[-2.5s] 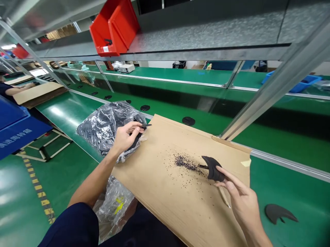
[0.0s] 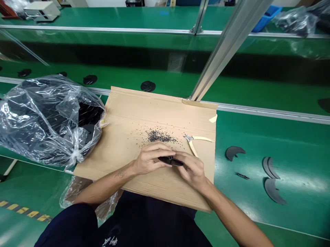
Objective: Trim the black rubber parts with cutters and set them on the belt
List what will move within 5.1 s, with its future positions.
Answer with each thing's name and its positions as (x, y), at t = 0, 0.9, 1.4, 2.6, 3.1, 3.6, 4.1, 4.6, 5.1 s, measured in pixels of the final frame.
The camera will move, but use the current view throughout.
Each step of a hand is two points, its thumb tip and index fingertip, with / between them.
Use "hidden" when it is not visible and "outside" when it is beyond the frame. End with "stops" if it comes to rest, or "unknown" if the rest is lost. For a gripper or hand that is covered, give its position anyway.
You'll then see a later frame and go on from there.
black pronged half-disc part: (176, 162) (174, 165) (169, 152) (166, 153) (165, 153) (165, 151) (174, 147) (169, 155) (169, 155)
black half-disc part: (165, 160) (164, 162) (160, 155) (159, 153) (159, 154) (159, 153) (163, 144) (160, 150) (159, 151)
cream-handled cutters: (193, 141) (193, 141) (190, 142) (181, 154) (181, 154) (182, 150) (186, 153) (182, 153) (180, 155)
left hand: (173, 164)/(179, 152) (173, 170)/(175, 160) (168, 153)/(172, 147) (168, 156)/(172, 146) (167, 156)/(172, 147) (168, 150)/(172, 142) (164, 147)/(164, 139) (168, 155)/(168, 148) (168, 155)/(169, 148)
right hand: (176, 160)/(169, 157) (172, 166)/(167, 165) (187, 150)/(192, 133) (180, 159)/(178, 144) (180, 158)/(178, 146) (181, 151)/(180, 141) (180, 155)/(183, 140) (180, 157)/(180, 142) (179, 157)/(178, 145)

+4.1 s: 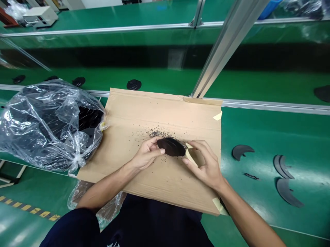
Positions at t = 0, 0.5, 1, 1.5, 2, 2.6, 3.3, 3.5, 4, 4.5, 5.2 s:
black pronged half-disc part: (176, 148) (172, 157) (171, 156) (172, 155) (171, 124) (185, 94) (184, 95) (176, 93) stops
black half-disc part: (166, 145) (162, 151) (161, 153) (163, 152) (162, 127) (180, 95) (178, 95) (169, 93) stops
cream-handled cutters: (189, 154) (185, 155) (183, 157) (184, 156) (201, 141) (202, 143) (202, 141) stops
thin black strip: (251, 176) (251, 176) (251, 176) (251, 176) (251, 176) (251, 176) (248, 180) (247, 181) (194, 168) (189, 169) (182, 163)
left hand: (166, 149)/(166, 140) (170, 158)/(170, 150) (170, 157)/(171, 150) (170, 156)/(171, 149) (165, 124)/(165, 120) (174, 94)/(183, 91) (177, 95)/(177, 92) (203, 126)/(203, 126) (193, 171)/(199, 164) (184, 173)/(188, 172) (179, 165)/(180, 166)
right hand: (183, 156)/(185, 141) (183, 159)/(183, 144) (182, 159)/(181, 147) (185, 158)/(183, 147) (202, 143)/(202, 134) (193, 149)/(202, 139) (256, 179)/(253, 176) (245, 179)/(239, 179) (195, 175)/(205, 178) (183, 176)/(187, 162) (206, 146)/(207, 134)

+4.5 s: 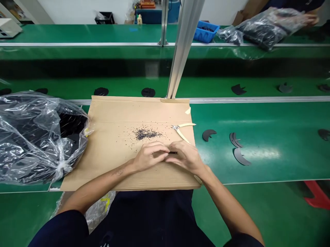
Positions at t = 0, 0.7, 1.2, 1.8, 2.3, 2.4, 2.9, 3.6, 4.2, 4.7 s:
cream-handled cutters: (180, 130) (181, 129) (179, 161) (177, 163) (191, 162) (189, 161) (184, 158) stops
left hand: (168, 154)/(170, 153) (164, 152)/(165, 153) (170, 155)/(173, 156) (175, 161)/(176, 170) (169, 155)/(169, 153) (172, 157)/(172, 156) stops
right hand: (167, 157)/(169, 145) (183, 133)/(182, 124) (181, 178)/(173, 155) (198, 170)/(190, 136) (215, 146)/(208, 162) (214, 146)/(207, 161) (201, 143)/(195, 156) (200, 145)/(193, 158) (198, 148)/(191, 159) (199, 149)/(191, 160)

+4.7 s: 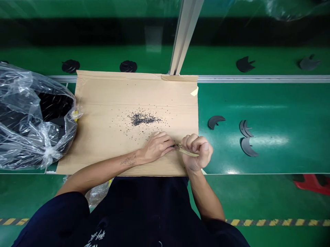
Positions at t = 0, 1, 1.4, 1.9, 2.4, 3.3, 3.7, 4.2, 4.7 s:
black crescent part: (215, 121) (215, 121) (219, 126) (161, 129) (164, 144) (166, 146) (166, 146) stops
left hand: (175, 146)/(172, 145) (185, 130)/(184, 134) (222, 129)/(223, 122) (169, 130)/(164, 126) (167, 146)/(171, 134) (169, 147)/(172, 138) (169, 147)/(173, 138) (168, 147)/(173, 139) (170, 147)/(168, 140)
right hand: (206, 141)/(194, 152) (199, 144)/(191, 154) (199, 148)/(192, 157) (192, 141)/(188, 150) (194, 138)/(190, 148) (192, 139)/(190, 150) (191, 139)/(189, 150) (188, 139)/(187, 150) (188, 141)/(187, 151)

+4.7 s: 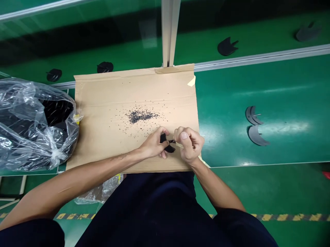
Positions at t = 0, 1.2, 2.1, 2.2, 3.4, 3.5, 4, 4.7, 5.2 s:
cream-handled cutters: (179, 143) (183, 143) (183, 142) (184, 141) (182, 142) (183, 142) (183, 144) (177, 124) (162, 123)
thin black strip: hidden hidden hidden hidden hidden hidden hidden (163, 123) (152, 124)
black crescent part: (166, 143) (171, 144) (173, 142) (173, 142) (171, 142) (171, 142) (165, 143) (141, 127) (126, 123)
left hand: (170, 142)/(167, 135) (176, 141)/(167, 134) (174, 140)/(167, 134) (174, 141)/(167, 134) (172, 142)/(170, 134) (170, 142)/(171, 136) (169, 141)/(171, 137) (159, 128)/(159, 126) (146, 127)/(151, 125)
right hand: (182, 133)/(184, 144) (185, 130)/(185, 142) (187, 127)/(185, 140) (187, 127)/(186, 140) (186, 127)/(186, 139) (186, 128)/(186, 139) (191, 129)/(191, 140) (163, 122)/(161, 123) (150, 123)/(150, 126)

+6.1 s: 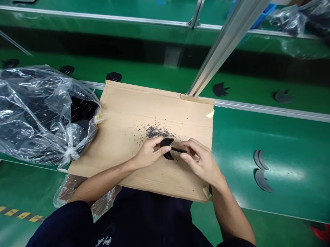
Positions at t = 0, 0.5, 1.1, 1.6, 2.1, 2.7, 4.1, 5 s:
cream-handled cutters: (195, 156) (206, 154) stops
thin black strip: (178, 150) (174, 146) (172, 147) (177, 147) (175, 153) (175, 152) (178, 160) (178, 154)
black crescent part: (167, 148) (163, 145) (163, 146) (168, 146) (170, 157) (172, 158) (173, 168) (169, 154)
left hand: (172, 146)/(169, 147) (170, 141)/(165, 144) (169, 141)/(163, 148) (169, 147)/(167, 149) (168, 154)/(170, 152) (167, 154)/(172, 153) (168, 159)/(173, 161) (171, 155)/(167, 157)
right hand: (178, 152)/(176, 147) (176, 159)/(181, 143) (171, 149)/(164, 146) (173, 149)/(168, 147) (177, 151)/(176, 160) (173, 154)/(169, 158) (174, 163)/(173, 169) (171, 156)/(170, 158)

